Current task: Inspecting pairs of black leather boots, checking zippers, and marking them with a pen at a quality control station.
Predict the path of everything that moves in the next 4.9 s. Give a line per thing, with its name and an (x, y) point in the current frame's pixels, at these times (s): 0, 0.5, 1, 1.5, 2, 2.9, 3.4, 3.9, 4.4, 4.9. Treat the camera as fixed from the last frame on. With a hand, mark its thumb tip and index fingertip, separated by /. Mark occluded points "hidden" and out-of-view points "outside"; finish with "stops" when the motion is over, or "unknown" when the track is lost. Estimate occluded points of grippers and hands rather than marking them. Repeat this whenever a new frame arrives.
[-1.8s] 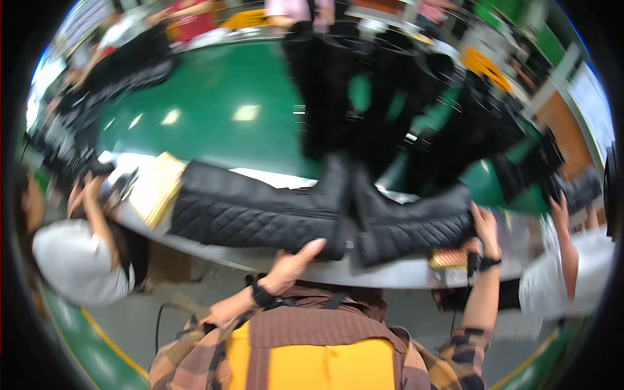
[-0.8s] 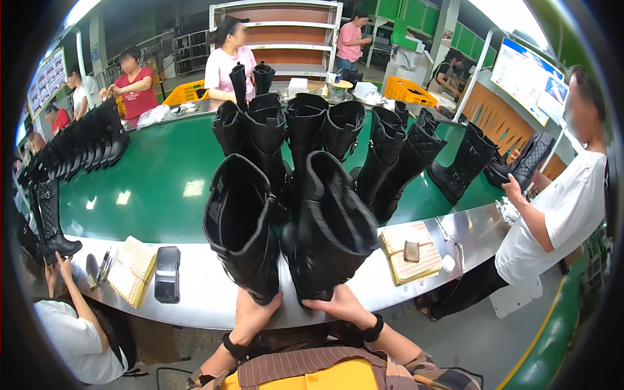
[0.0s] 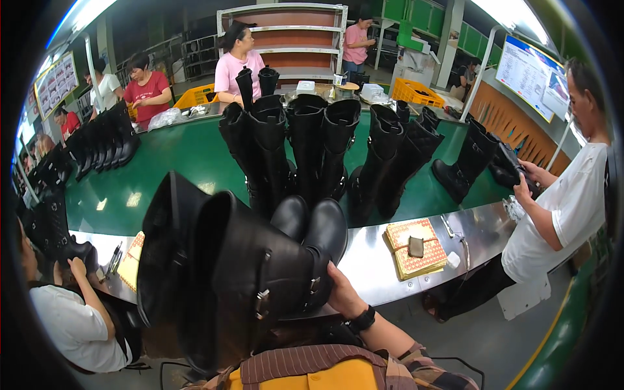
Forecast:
tall black quilted leather boot: (180, 249) (310, 221) (274, 215) (277, 197) (288, 202) (347, 229) (340, 180) (361, 169) (344, 223) (292, 223)
tall black quilted leather boot: (258, 278) (384, 235) (315, 235) (314, 199) (317, 212) (309, 274) (269, 236) (278, 232) (269, 259) (241, 210)
left hand: (259, 304)/(253, 276) (261, 265)/(288, 262) (247, 266)/(275, 257) (254, 268)/(278, 261) (260, 271)/(289, 268) (279, 263)/(302, 264) (327, 292)/(294, 244) (304, 265)/(291, 229) (306, 314)/(273, 271) (298, 294)/(238, 249)
right hand: (331, 263)/(311, 263) (350, 263)/(324, 263) (374, 260)/(343, 254) (368, 261)/(340, 256) (352, 279)/(333, 268) (372, 269)/(365, 256) (359, 274)/(361, 252) (327, 297)/(341, 260) (323, 306)/(344, 268) (315, 326)/(311, 294)

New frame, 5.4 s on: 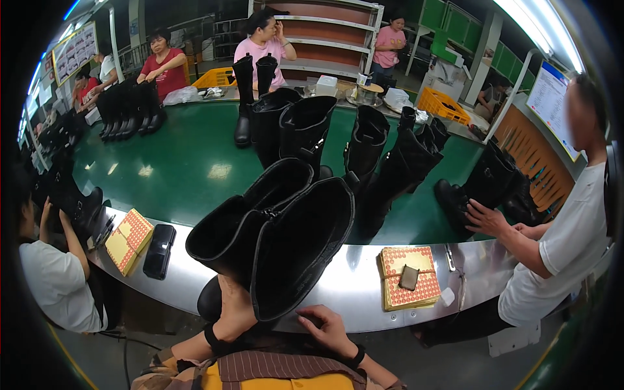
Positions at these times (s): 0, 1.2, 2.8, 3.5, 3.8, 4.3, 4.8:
tall black quilted leather boot: (297, 249) (209, 111) (191, 134) stops
tall black quilted leather boot: (226, 239) (191, 114) (174, 134) stops
tall black quilted leather boot: (273, 125) (273, 125) (268, 138) (192, 214) (199, 223) (206, 223) (212, 231)
tall black quilted leather boot: (306, 135) (306, 135) (291, 149) (240, 222) (348, 236) (371, 257) (371, 257)
left hand: (273, 295)/(242, 259) (219, 141)/(188, 128) (298, 185)/(280, 172) (272, 315)/(257, 261) (243, 277)/(239, 248) (224, 293)/(139, 260) (202, 308)/(205, 279)
right hand: (301, 319)/(299, 310) (325, 318)/(324, 309) (326, 308)/(327, 309) (274, 303)/(301, 262) (340, 286)/(347, 277) (368, 316)/(395, 300) (295, 304)/(298, 297)

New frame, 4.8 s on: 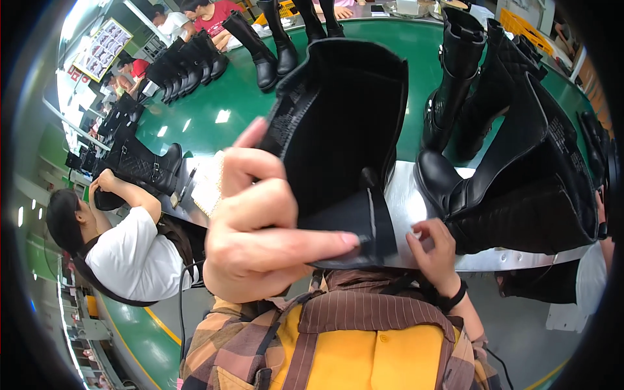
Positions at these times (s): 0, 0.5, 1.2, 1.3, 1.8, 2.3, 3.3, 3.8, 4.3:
tall black quilted leather boot: (336, 156) (295, 168) (311, 163) (297, 165) (323, 159) (316, 160) (329, 166) stops
tall black quilted leather boot: (517, 185) (517, 185) (517, 185) (517, 185) (517, 185) (517, 185) (517, 185) (536, 209) (562, 209)
left hand: (332, 261)/(345, 223) (308, 225)/(232, 198) (359, 244)/(352, 228) (359, 244)/(354, 221) (331, 234)/(239, 142) (325, 176)/(230, 139) (401, 258)/(385, 255) (459, 235)/(453, 237) (555, 220)/(546, 247)
right hand: (411, 237)/(416, 228) (372, 237)/(379, 231) (380, 226)/(385, 251) (371, 218)/(377, 248) (353, 198)/(354, 209) (372, 198)/(364, 214) (471, 259)/(486, 251) (470, 250)/(479, 241) (468, 246)/(482, 234)

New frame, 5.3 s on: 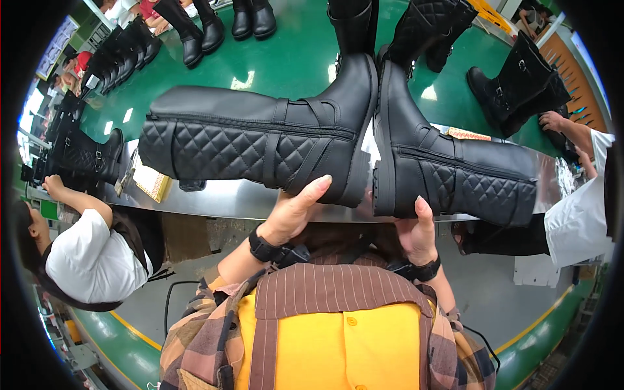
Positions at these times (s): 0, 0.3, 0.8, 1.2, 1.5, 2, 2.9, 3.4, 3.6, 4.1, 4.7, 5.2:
tall black quilted leather boot: (268, 141) (274, 149) (255, 156) (312, 202) (304, 220) (431, 218) (313, 80) (316, 58) (319, 50) (324, 56) (441, 184) (440, 201)
tall black quilted leather boot: (444, 171) (445, 166) (460, 177) (423, 215) (444, 224) (558, 212) (418, 86) (419, 59) (420, 47) (434, 52) (484, 237) (488, 264)
left hand: (323, 181)/(328, 160) (327, 185)/(339, 161) (331, 196)/(337, 175) (357, 205)/(344, 172) (351, 212)/(337, 152) (320, 149)/(354, 150) (272, 151)/(305, 136) (280, 155)/(308, 137) (283, 154)/(304, 137) (285, 158)/(310, 140) (334, 174)/(354, 177) (346, 168)/(366, 176)
right hand: (417, 201)/(402, 181) (422, 200)/(397, 178) (402, 210)/(397, 186) (387, 185)/(405, 145) (413, 158)/(390, 151) (446, 189)/(419, 173) (450, 165)/(422, 146) (445, 167)/(416, 149) (444, 168)/(415, 148) (443, 177)/(412, 156) (558, 158)/(560, 123) (596, 142)/(576, 85)

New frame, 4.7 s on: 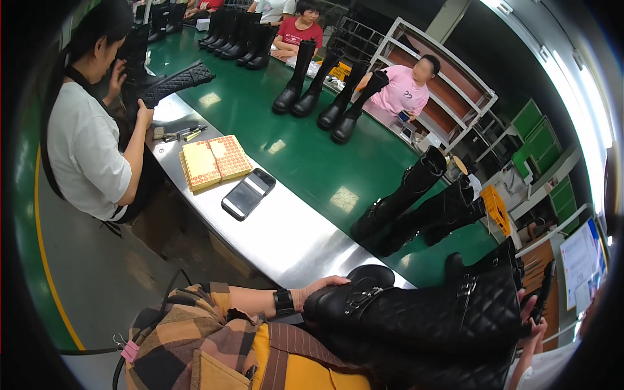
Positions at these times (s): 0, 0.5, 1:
tall black quilted leather boot: (419, 317) (414, 329) (442, 316)
tall black quilted leather boot: (419, 366) (425, 372) (455, 287)
left hand: (345, 283)/(359, 291) (354, 283)/(365, 295) (384, 243)/(379, 212)
right hand: (493, 324)/(505, 305) (519, 309)/(521, 283) (487, 318)/(504, 308)

